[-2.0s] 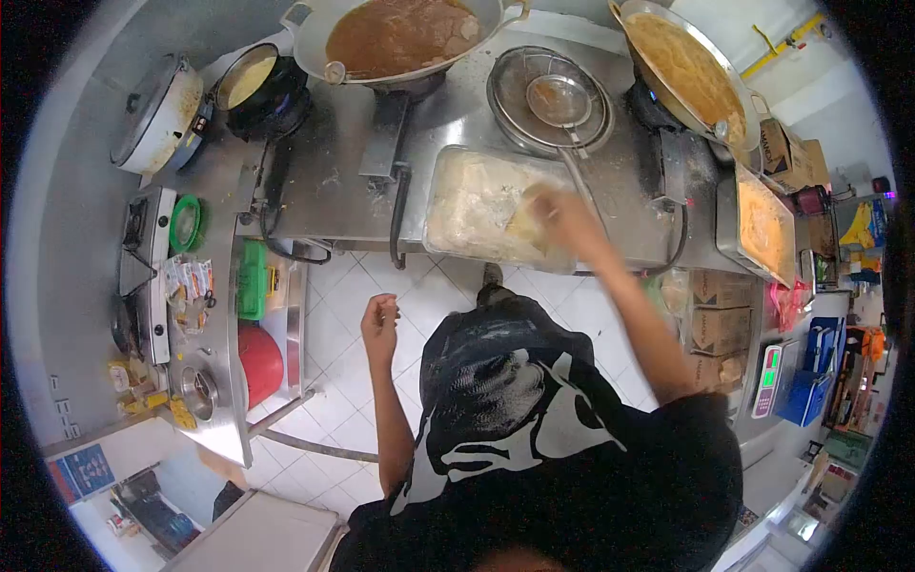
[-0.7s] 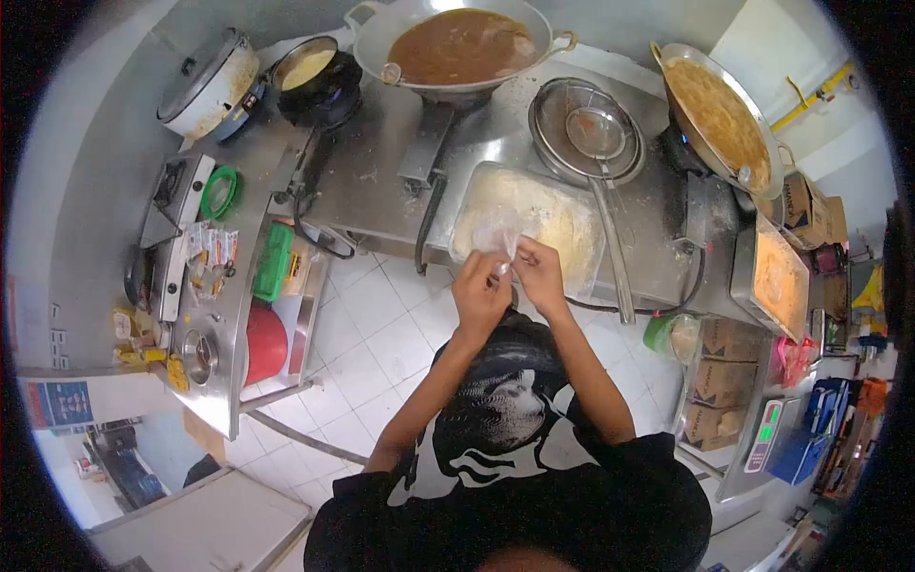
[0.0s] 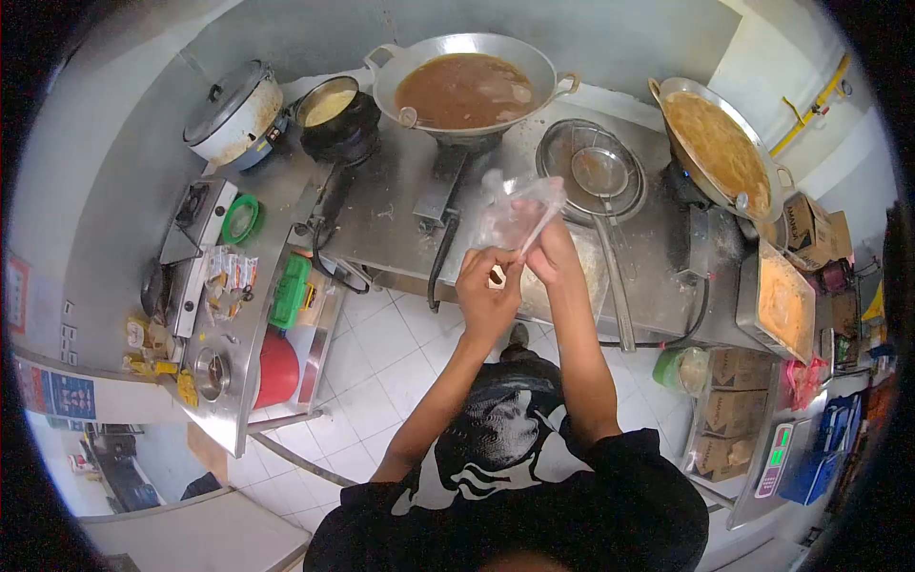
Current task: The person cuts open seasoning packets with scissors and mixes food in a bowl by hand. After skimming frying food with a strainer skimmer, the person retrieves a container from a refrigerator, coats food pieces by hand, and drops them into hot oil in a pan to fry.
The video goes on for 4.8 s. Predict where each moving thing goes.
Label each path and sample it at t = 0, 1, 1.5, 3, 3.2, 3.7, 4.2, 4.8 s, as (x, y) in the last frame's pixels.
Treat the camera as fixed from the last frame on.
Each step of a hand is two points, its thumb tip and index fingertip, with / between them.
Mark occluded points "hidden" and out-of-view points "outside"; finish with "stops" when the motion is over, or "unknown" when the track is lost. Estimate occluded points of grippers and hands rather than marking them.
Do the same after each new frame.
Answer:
clear plastic wrap: (506, 228) (506, 228) (506, 228) (543, 208) (545, 207) (537, 203) (525, 199) (520, 196)
left hand: (518, 258)/(515, 257) (511, 246)/(508, 237) (516, 283)/(513, 275) (531, 250)/(526, 251) stops
right hand: (543, 190)/(509, 187) (526, 205)/(508, 178) (529, 201)/(501, 202) (556, 253)/(571, 249) (559, 265)/(566, 252) (552, 257)/(564, 245) (549, 255)/(563, 246) (552, 265)/(556, 247)

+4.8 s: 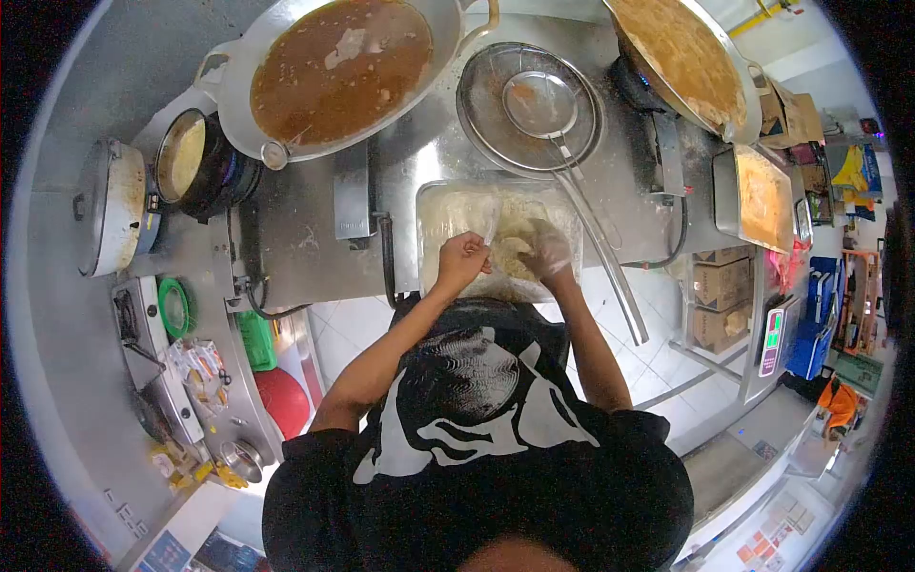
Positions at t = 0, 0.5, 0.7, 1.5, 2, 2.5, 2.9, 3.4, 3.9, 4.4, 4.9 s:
flour-coated food piece: (525, 249) (540, 215) (501, 116) (323, 74) hidden hidden hidden hidden hidden hidden hidden
left hand: (488, 248)/(485, 250) (479, 246)/(476, 247) (471, 248)/(471, 247) (442, 257)/(444, 264) (497, 256)/(482, 251) (496, 258)/(477, 260) (494, 257)/(478, 262) (492, 258)/(477, 263) (490, 256)/(477, 259) (487, 257)/(476, 259) (482, 259)/(468, 266)
right hand: (519, 254)/(518, 231) (539, 227)/(553, 201) (502, 134)/(524, 87) (372, 13)/(360, 5) (509, 250)/(520, 224) (506, 271)/(515, 238) (522, 242)/(533, 213) (531, 233)/(534, 219) (521, 269)/(526, 244) (526, 262)/(544, 238) (530, 260)/(546, 246)

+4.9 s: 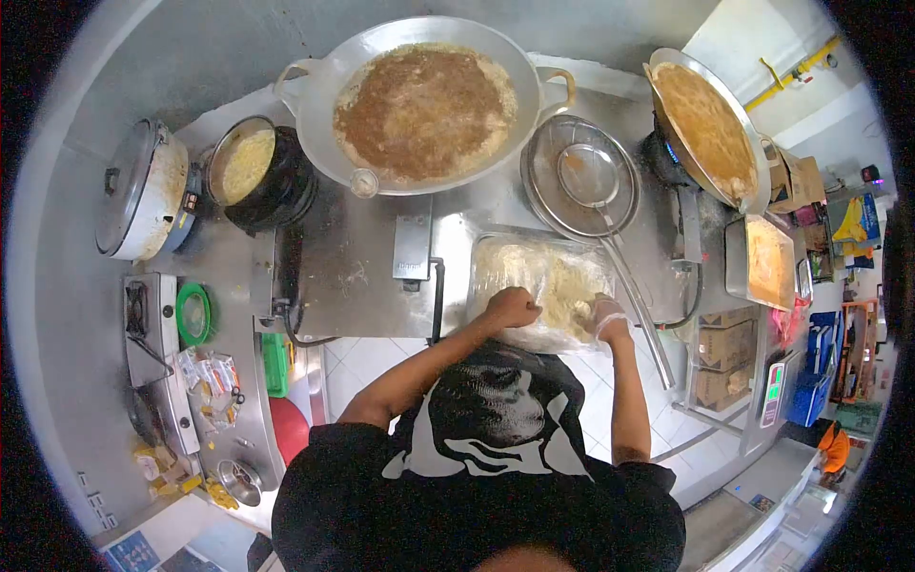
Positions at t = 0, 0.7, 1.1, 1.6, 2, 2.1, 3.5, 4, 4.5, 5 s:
clear plastic wrap: (515, 270) (512, 291) stops
flour-coated food piece: (583, 313) (462, 104) (443, 92) hidden hidden hidden hidden hidden hidden hidden
flour-coated food piece: hidden hidden hidden hidden hidden hidden (563, 290) (546, 281) (574, 286) (448, 115)
left hand: (537, 310)/(522, 316) (417, 332)/(425, 346) (363, 352)/(378, 360) (481, 307)/(462, 296) (502, 283)/(480, 278) (506, 282)/(485, 278) (498, 290)/(488, 281) (494, 291)/(487, 283) (458, 301)/(449, 294) (381, 327)/(388, 321)
right hand: (576, 314)/(589, 303) (489, 108)/(501, 89) (467, 66)/(461, 58) (566, 292)/(568, 283) (538, 287)/(546, 273) (543, 291)/(552, 272) (577, 289)/(581, 278) (546, 286)/(553, 277) (574, 288)/(589, 268) (454, 134)/(474, 100)

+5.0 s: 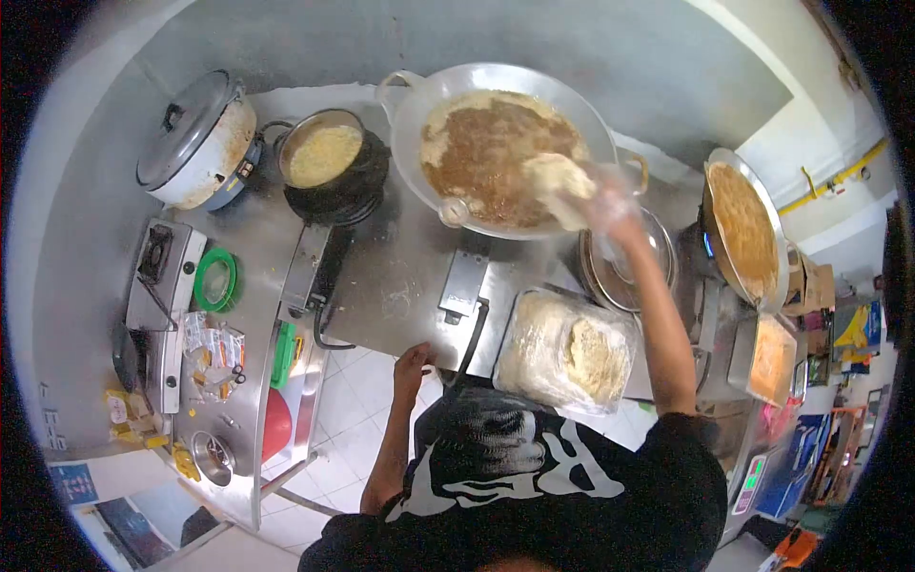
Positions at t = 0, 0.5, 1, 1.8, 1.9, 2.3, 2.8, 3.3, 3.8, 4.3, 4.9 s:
flour-coated food piece: (558, 177) (456, 144) hidden hidden hidden hidden hidden hidden hidden hidden hidden
flour-coated food piece: hidden hidden hidden hidden hidden hidden (576, 349) (593, 364) (539, 168) (461, 117) hidden
left hand: (423, 350)/(428, 346) (350, 443)/(354, 440) (401, 388)/(408, 386) (516, 354)/(514, 341) (511, 354)/(508, 340) (509, 353)/(508, 340) (510, 351)/(509, 339) (484, 353)/(482, 345) (427, 359)/(432, 358) (377, 460)/(381, 461) (413, 394)/(416, 398)
right hand: (561, 196)/(580, 170) (465, 133)/(476, 124) (604, 205)/(606, 196) (581, 346)/(592, 332) (586, 353)/(598, 337) (557, 379)/(563, 375) (573, 356)/(579, 338) (589, 369)/(601, 356) (542, 190)/(557, 163) (476, 118)/(474, 110) (645, 231)/(639, 226)

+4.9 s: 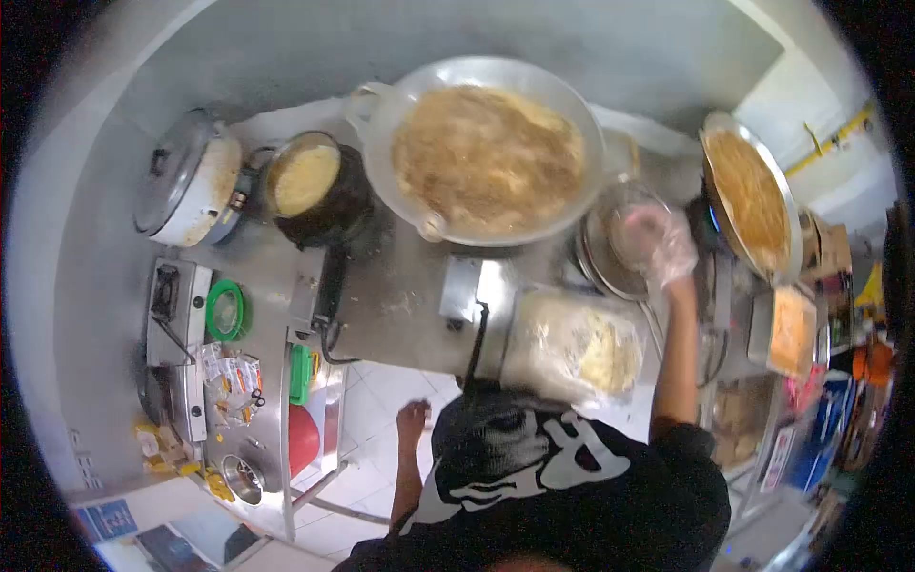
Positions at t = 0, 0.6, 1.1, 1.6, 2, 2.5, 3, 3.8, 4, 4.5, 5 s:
flour-coated food piece: hidden hidden hidden hidden hidden hidden (596, 349) (604, 360) (627, 342) (463, 177) (464, 188)
left hand: (422, 403)/(427, 406) (523, 363)/(518, 353) (511, 362)/(504, 352) (523, 360)/(519, 349) (520, 361)/(514, 352) (515, 360)/(508, 351) (520, 362)/(512, 350) (472, 357)/(472, 356) (447, 363)/(449, 360) (400, 376)/(405, 373) (392, 418)/(401, 421)
right hand: (632, 224)/(625, 218) (566, 351)/(569, 347) (580, 361)/(586, 344) (605, 343)/(616, 324) (560, 366)/(556, 352) (549, 369)/(546, 354) (591, 355)/(599, 339) (607, 366)/(617, 351) (624, 351)/(637, 334) (465, 181)/(474, 157) (537, 188)/(532, 180)

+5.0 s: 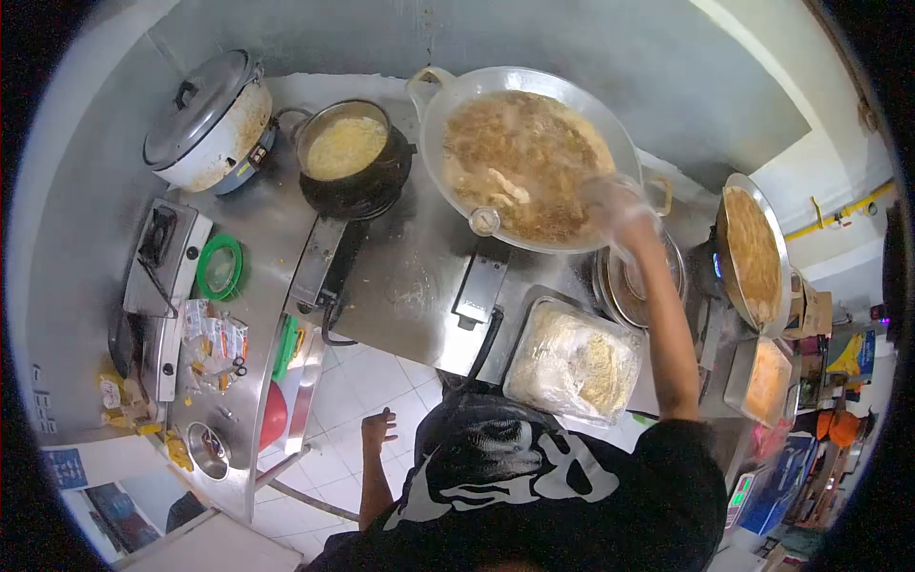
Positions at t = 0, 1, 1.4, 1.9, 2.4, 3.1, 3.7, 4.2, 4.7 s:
flour-coated food piece: hidden hidden hidden (591, 367) (590, 370) (655, 256) (531, 116) stops
left hand: (386, 409)/(393, 414) (530, 359)/(522, 359) (527, 359)/(523, 356) (522, 358)/(520, 353) (519, 360)/(514, 358) (442, 371)/(444, 372) (370, 418)/(377, 416) (479, 364)/(477, 364) (526, 359)/(521, 355)
right hand: (597, 207)/(592, 199) (556, 360)/(553, 352) (557, 358)/(555, 350) (587, 373)/(602, 357) (581, 375)/(587, 361) (667, 272)/(687, 249) (550, 120)/(550, 109) (618, 348)/(620, 344) (554, 364)/(556, 352)

